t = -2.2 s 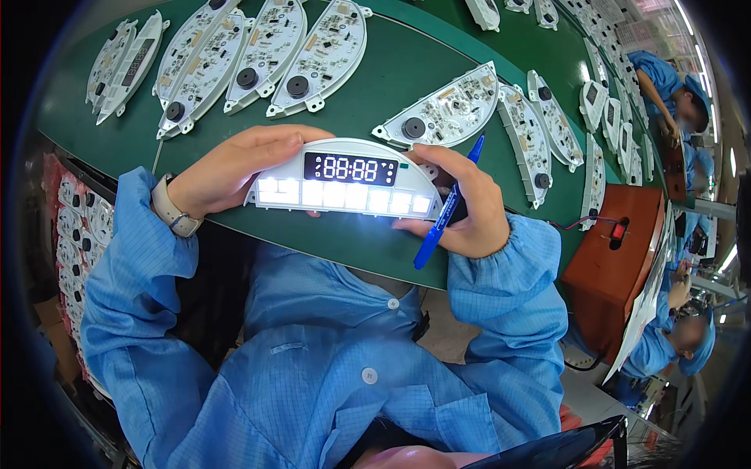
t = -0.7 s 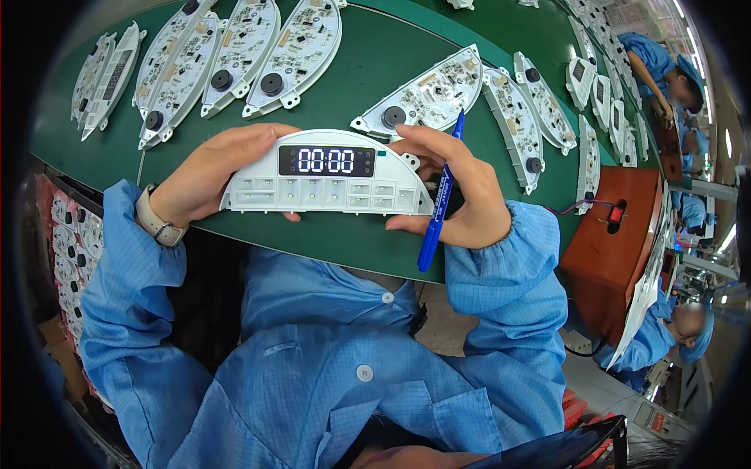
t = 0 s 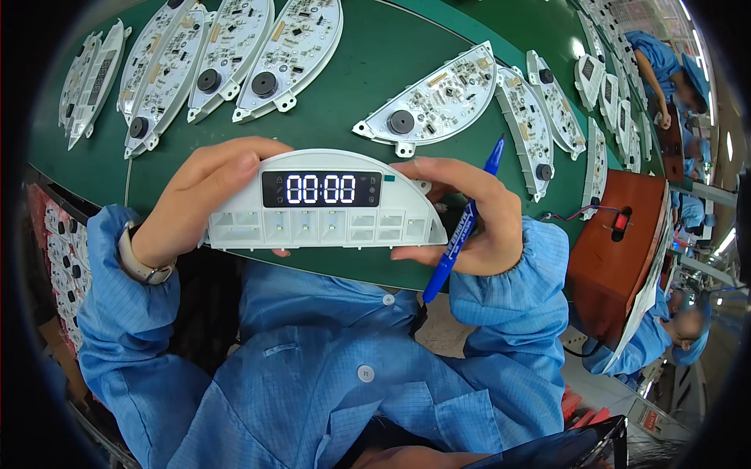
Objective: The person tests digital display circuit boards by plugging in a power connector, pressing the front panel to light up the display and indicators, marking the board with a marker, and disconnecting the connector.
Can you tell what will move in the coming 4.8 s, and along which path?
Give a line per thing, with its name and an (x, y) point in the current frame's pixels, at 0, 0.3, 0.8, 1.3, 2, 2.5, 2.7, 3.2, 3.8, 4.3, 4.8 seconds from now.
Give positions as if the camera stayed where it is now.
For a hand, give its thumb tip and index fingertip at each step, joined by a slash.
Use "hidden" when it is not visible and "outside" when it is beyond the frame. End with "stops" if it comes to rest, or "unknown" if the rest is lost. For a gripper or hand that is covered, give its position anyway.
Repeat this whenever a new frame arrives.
white semicircular display board: (325, 202) (323, 210) (322, 211) (320, 214) (319, 212) (320, 207) (321, 204) (322, 205) (322, 196) (329, 237) (336, 226)
blue marker pen: (464, 224) (468, 228) (467, 228) (469, 229) (464, 229) (461, 229) (460, 226) (460, 225) (447, 205) (429, 220) (425, 240)
power cable with white connector: hidden hidden hidden hidden hidden hidden hidden hidden (424, 189) (409, 218) (401, 222)
left hand: (253, 156)/(289, 163) (249, 165)/(289, 171) (247, 163)/(295, 176) (246, 167)/(293, 179) (250, 164)/(292, 175) (255, 156)/(288, 170) (255, 154)/(289, 171) (256, 160)/(290, 171) (266, 180)/(292, 168) (286, 267)/(334, 220) (314, 257)/(349, 199)
right hand: (401, 258)/(418, 157) (402, 269)/(421, 164) (403, 269)/(420, 162) (402, 274)/(416, 168) (398, 268)/(413, 173) (396, 265)/(412, 175) (397, 263)/(414, 169) (398, 263)/(414, 167) (394, 240)/(409, 154) (387, 236)/(396, 199) (392, 234)/(410, 222)

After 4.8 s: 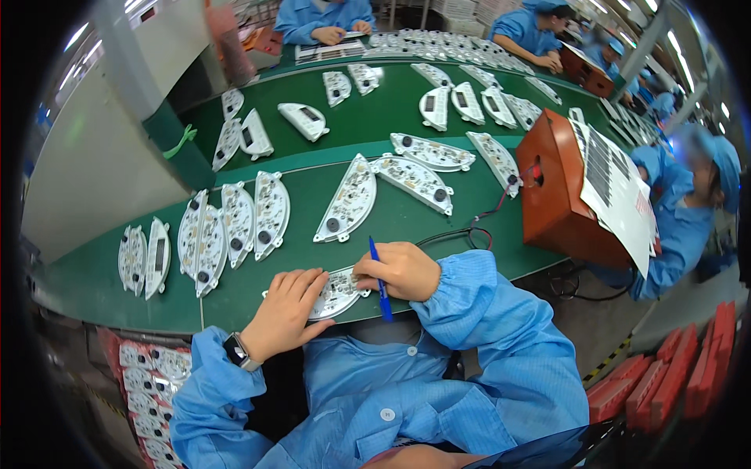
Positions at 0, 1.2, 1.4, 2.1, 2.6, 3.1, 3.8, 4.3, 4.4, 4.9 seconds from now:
white semicircular display board: (326, 294) (303, 269) (307, 268) stops
blue marker pen: (380, 279) (533, 132) (538, 134) (539, 153) (541, 148) (484, 150) (452, 165) (264, 145) (253, 145) (316, 153)
power cable with white connector: (361, 277) (358, 248) stops
white semicircular display board: (255, 135) (255, 135) (255, 135) (255, 135) (255, 135) (255, 135) (255, 135) (255, 135) (236, 140) (299, 149)
left hand: (327, 323)/(325, 276) (281, 242)/(295, 250) (284, 244)/(298, 249) (291, 249)/(307, 253) (288, 248)/(306, 253) (290, 249)/(306, 253) (294, 254)/(309, 257) stops
right hand: (360, 286)/(364, 273) (526, 144)/(535, 127) (532, 142)/(538, 129) (543, 150)/(546, 136) (543, 149)/(545, 135) (462, 122)/(481, 112) (468, 316)/(417, 183) (260, 150)/(267, 136) (247, 153)/(258, 136) (303, 162)/(312, 142)

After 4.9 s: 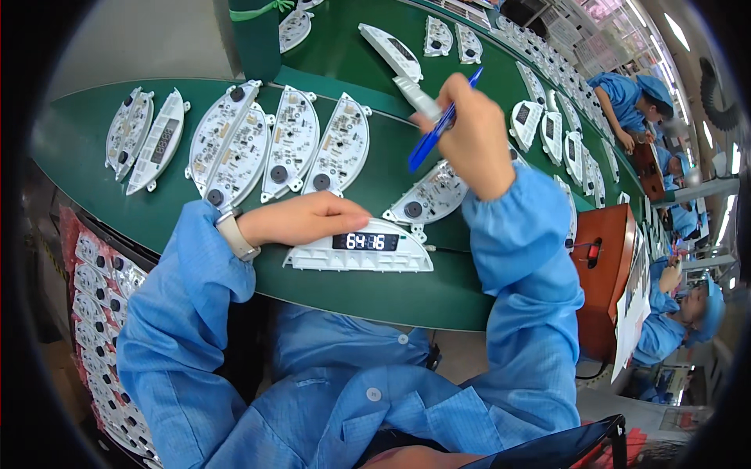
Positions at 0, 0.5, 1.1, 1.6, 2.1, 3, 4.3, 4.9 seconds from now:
blue marker pen: (444, 120) (613, 284) (633, 363) hidden hidden hidden hidden (579, 388)
white semicircular display board: (418, 98) (394, 133) stops
right hand: (419, 118)/(448, 106) (581, 389)/(599, 290) (580, 416)/(607, 401) unknown

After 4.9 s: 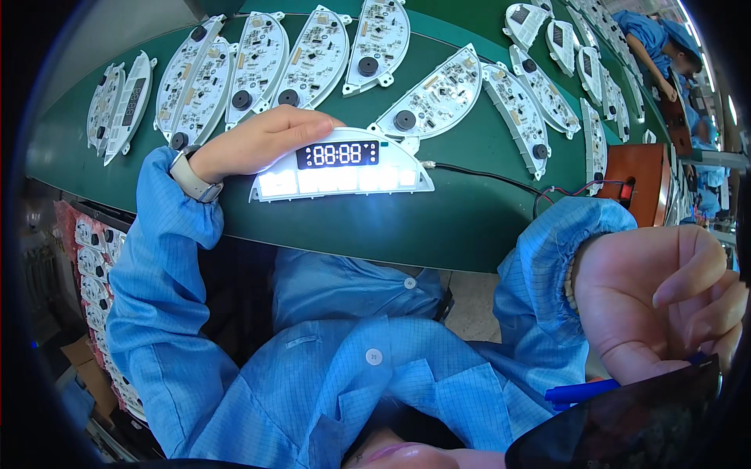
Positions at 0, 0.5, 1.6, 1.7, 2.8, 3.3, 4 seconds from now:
blue marker pen: (610, 385) (610, 385) (635, 405) (636, 406) (600, 432) (619, 427) (616, 425)
right hand: (669, 360)/(696, 361) (663, 369)/(695, 365) (599, 450)/(645, 440) (593, 453)/(640, 441) (626, 454)/outside (629, 455)/(636, 462) (622, 455)/(621, 463)

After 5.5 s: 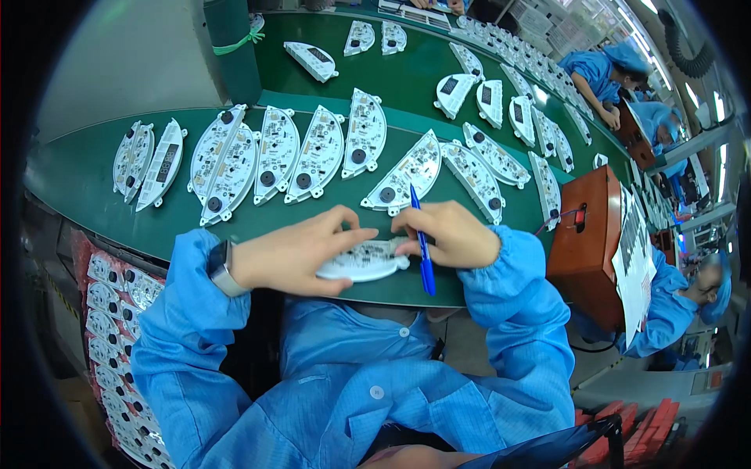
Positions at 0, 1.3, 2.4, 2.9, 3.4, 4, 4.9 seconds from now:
white semicircular display board: (356, 260) (55, 124) (96, 189) stops
blue marker pen: (421, 240) (464, 239) (464, 251) (457, 252) (459, 245) (456, 241) (453, 246)
power cable with white connector: (401, 243) (443, 216) (440, 239) (429, 243) (432, 227) (434, 216) (429, 224)
white semicircular display board: (311, 60) (311, 60) (311, 60) (295, 57) (321, 67) (324, 226) (324, 226)
left hand: (343, 283)/(371, 234) (69, 135)/(52, 136) (294, 132)/(304, 114) (311, 82)/(304, 72) (278, 81)/(294, 64) (275, 271)/(286, 243) (100, 207)/(84, 207)
right hand: (401, 255)/(403, 231) (442, 217)/(447, 210) (434, 239)/(441, 228) (426, 245)/(433, 230) (432, 228)/(437, 219) (432, 221)/(437, 213) (426, 226)/(434, 218)

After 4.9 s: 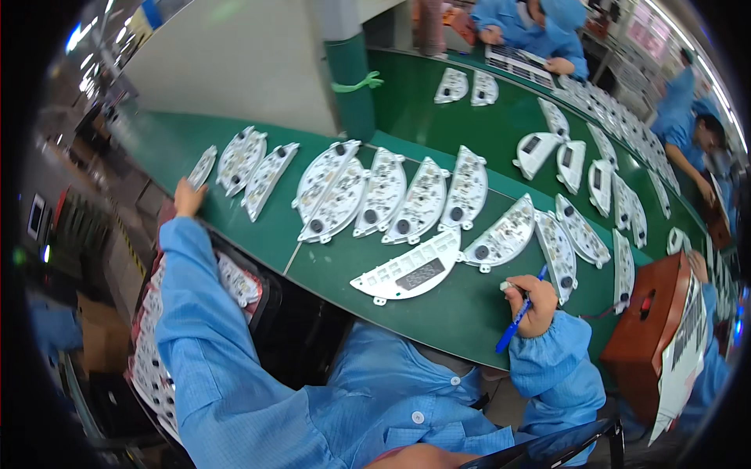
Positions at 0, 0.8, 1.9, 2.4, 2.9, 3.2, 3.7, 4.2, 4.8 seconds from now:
blue marker pen: (521, 311) (512, 304) (517, 308) (508, 304) (510, 304) (504, 303) (511, 297) (505, 317) (497, 323)
power cable with white connector: (506, 286) (495, 283) (500, 287) (488, 286) (488, 285) (484, 285) (494, 278) (484, 304) (482, 314)
white semicircular display board: (411, 269) (411, 269) (411, 269) (424, 261) (396, 293) (393, 297) (449, 303) stops
left hand: (202, 185)/(185, 179) (199, 176)/(195, 176) (194, 178)/(180, 176) (389, 305)/(404, 258) (367, 282)/(379, 290) (371, 320)/(391, 312) (429, 371)/(468, 331) (404, 328)/(439, 293) (406, 332)/(440, 295)
right hand: (502, 288)/(511, 282) (492, 289)/(500, 279) (499, 288)/(505, 280) (486, 295)/(495, 282) (487, 294)/(496, 280) (482, 294)/(489, 280) (492, 285)/(499, 274) (487, 315)/(488, 304) (486, 321)/(492, 313)

